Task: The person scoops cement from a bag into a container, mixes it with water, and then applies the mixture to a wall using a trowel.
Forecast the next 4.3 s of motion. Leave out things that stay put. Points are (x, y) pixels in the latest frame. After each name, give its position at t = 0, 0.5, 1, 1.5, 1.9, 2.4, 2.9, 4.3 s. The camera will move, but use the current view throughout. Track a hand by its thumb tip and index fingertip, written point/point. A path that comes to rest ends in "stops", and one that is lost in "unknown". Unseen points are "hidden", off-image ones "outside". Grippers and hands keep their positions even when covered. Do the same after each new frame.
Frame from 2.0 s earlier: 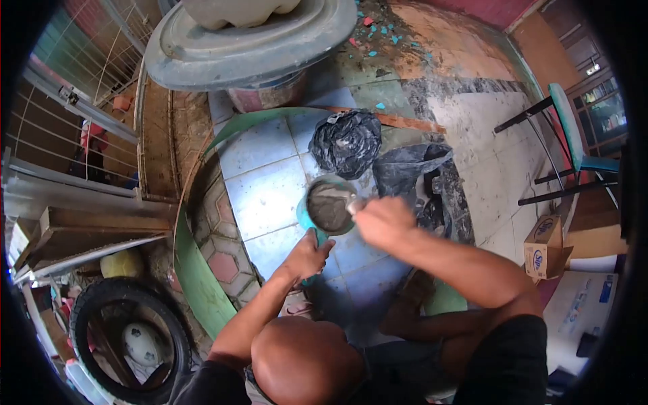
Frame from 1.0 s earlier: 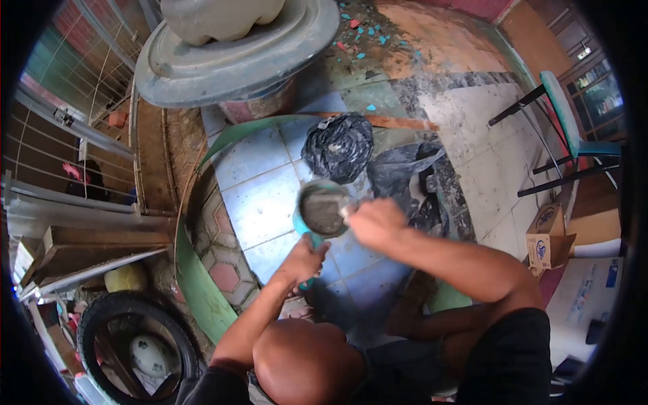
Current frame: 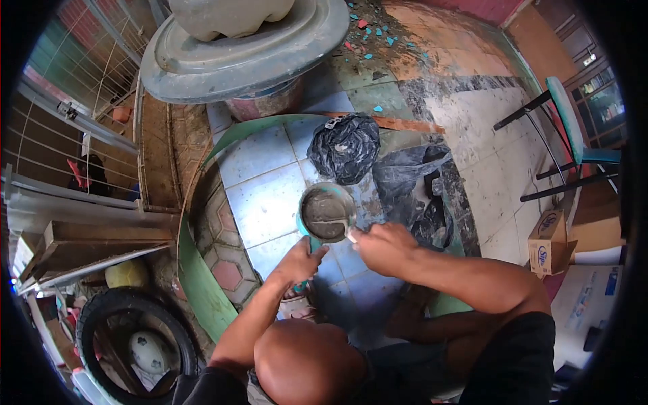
wooden-handled metal trowel: (342, 225) (350, 202) (342, 223) (335, 194) (352, 207) (356, 209) (357, 210) (333, 238)
left hand: (327, 246)/(316, 252) (332, 249)/(321, 255) (327, 249)/(316, 254) (334, 244)/(316, 249) (333, 247)/(317, 248) (337, 252)/(319, 248) (336, 253)/(319, 245) (318, 257)/(308, 250)
right hand: (364, 238)/(363, 235) (362, 230)/(363, 220) (359, 245)/(360, 238) (363, 209)/(351, 202) (374, 223)/(364, 209) (379, 226)/(371, 212) (382, 221)/(382, 224) (363, 234)/(352, 244)

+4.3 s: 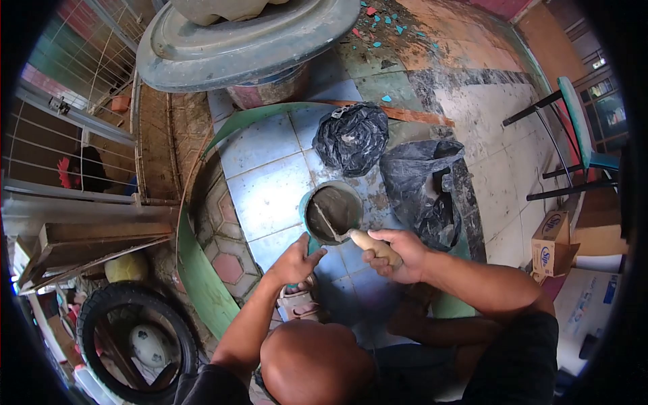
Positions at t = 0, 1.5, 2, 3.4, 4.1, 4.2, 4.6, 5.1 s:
teal plastic dipper with cement mix: (330, 215) (334, 215) (342, 218) (362, 217) (350, 212) (353, 215) (358, 215) (354, 206)
wooden-handled metal trowel: (339, 235) (359, 219) (362, 233) (383, 207) (374, 221) (382, 214) (394, 214) (384, 223)
left hand: (322, 253)/(312, 245) (330, 252)/(319, 252) (329, 247)/(323, 249) (353, 251)/(337, 249) (339, 248)/(326, 243) (339, 250)/(327, 244) (346, 251)/(332, 245) (334, 243)/(325, 245)
right hand: (371, 232)/(358, 242) (377, 231)/(385, 227) (384, 249)/(384, 243) (404, 228)/(400, 225) (399, 235)/(394, 230) (404, 225)/(400, 218) (418, 231)/(411, 225) (402, 236)/(401, 234)

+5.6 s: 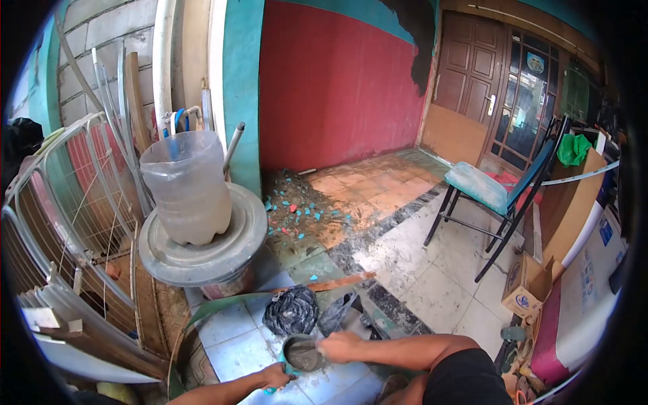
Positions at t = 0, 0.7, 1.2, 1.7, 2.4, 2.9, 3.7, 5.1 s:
teal plastic dipper with cement mix: (302, 354) (297, 353) (299, 352) (298, 353) (300, 353) (295, 354) (295, 362) (291, 363)
wooden-handled metal trowel: (314, 348) (305, 355) (309, 352) (311, 351) (312, 340) (303, 356) (282, 348) (309, 366)
left hand: (299, 378)/(289, 380) (296, 377)/(287, 377) (297, 375)/(287, 375) (295, 376)/(286, 374) (298, 377)/(286, 376) (303, 375)/(293, 379) (306, 382)/(303, 387) (296, 387)/(288, 385)
right hand: (329, 354)/(327, 351) (326, 358)/(322, 354) (323, 358)/(322, 357) (330, 351)/(327, 350) (325, 341)/(327, 344) (323, 364)/(317, 360) (307, 352)/(299, 350) (316, 366)/(327, 365)

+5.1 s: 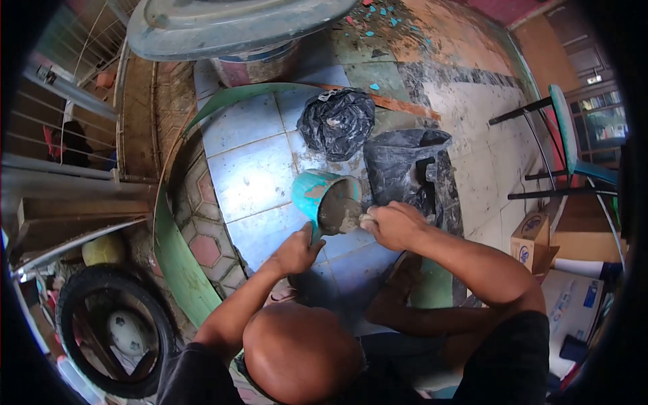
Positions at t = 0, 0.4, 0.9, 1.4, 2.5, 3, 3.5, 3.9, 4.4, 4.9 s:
teal plastic dipper with cement mix: (325, 201) (319, 198) (318, 194) (318, 197) (317, 197) (292, 167) (287, 163) (285, 164) (271, 162) (271, 160)
wooden-handled metal trowel: (354, 219) (329, 225) (329, 210) (338, 204) (345, 200) (317, 184) (331, 195) (364, 208) (323, 162) (307, 171)
left hand: (323, 243)/(311, 233) (312, 241)/(307, 233) (314, 235)/(306, 238) (319, 234)/(307, 239) (318, 234)/(309, 239) (290, 214)/(279, 209) (286, 205)/(276, 210) (284, 205)/(275, 210) (233, 176)/(228, 167) (229, 167)/(230, 162)
right hand: (366, 224)/(376, 224) (346, 221)/(343, 237) (361, 225)/(351, 232) (351, 220)/(355, 213) (378, 224)/(376, 202) (329, 207)/(341, 198) (357, 226)/(367, 217) (391, 240)/(403, 228) (345, 198)/(356, 186) (336, 196)/(343, 187)

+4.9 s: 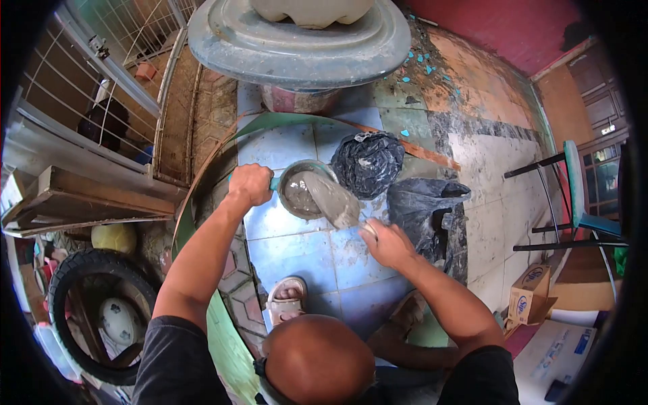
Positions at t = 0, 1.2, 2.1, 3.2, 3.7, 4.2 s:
teal plastic dipper with cement mix: (305, 189) (327, 208) (326, 198) (299, 201) stops
wooden-handled metal trowel: (339, 206) (370, 210) (362, 226) (368, 196) (326, 202) (369, 241)
left hand: (264, 189)/(265, 184) (341, 248)/(339, 246) (331, 232)/(335, 243) (256, 201)/(257, 196) stops
right hand: (362, 233)/(369, 225) (375, 249)/(386, 237) (377, 260)/(384, 253) (366, 244)/(362, 240) (343, 233)/(349, 215) (386, 269)/(394, 257)

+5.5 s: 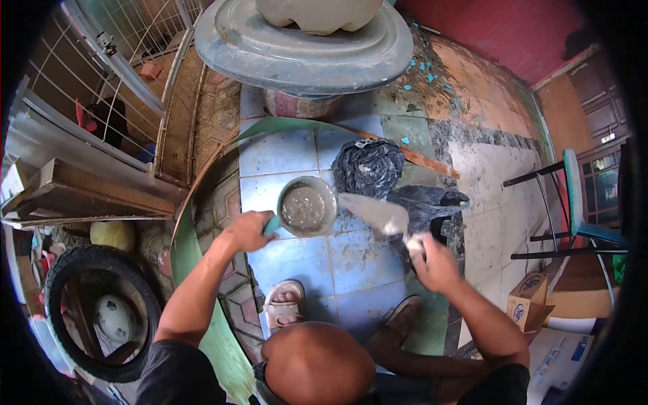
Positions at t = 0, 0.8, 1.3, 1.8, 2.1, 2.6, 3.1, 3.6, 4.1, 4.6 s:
teal plastic dipper with cement mix: (306, 208) (318, 214) (317, 216) (312, 204) (311, 203) (308, 201) (317, 214) (324, 219) stops
wooden-handled metal trowel: (385, 218) (360, 203) (349, 236) (356, 205) (335, 223) (378, 256) (377, 258) (375, 199) (357, 223) (368, 227)
left hand: (274, 233)/(268, 222) (313, 250)/(301, 243) (317, 256)/(304, 245) (306, 241)/(295, 243) (306, 242)/(297, 245) (305, 237)/(298, 242) (322, 257)/(312, 254) (333, 261)/(318, 257) (337, 260)/(322, 256) (329, 258)/(314, 252)
right hand: (415, 253)/(416, 238) (392, 213)/(393, 216) (373, 245)/(384, 244) (381, 249)/(387, 231) (358, 265)/(363, 251) (402, 292)/(406, 276) (390, 291)/(395, 270) (412, 235)/(405, 217) (387, 246)/(388, 242) (395, 263)/(397, 242)

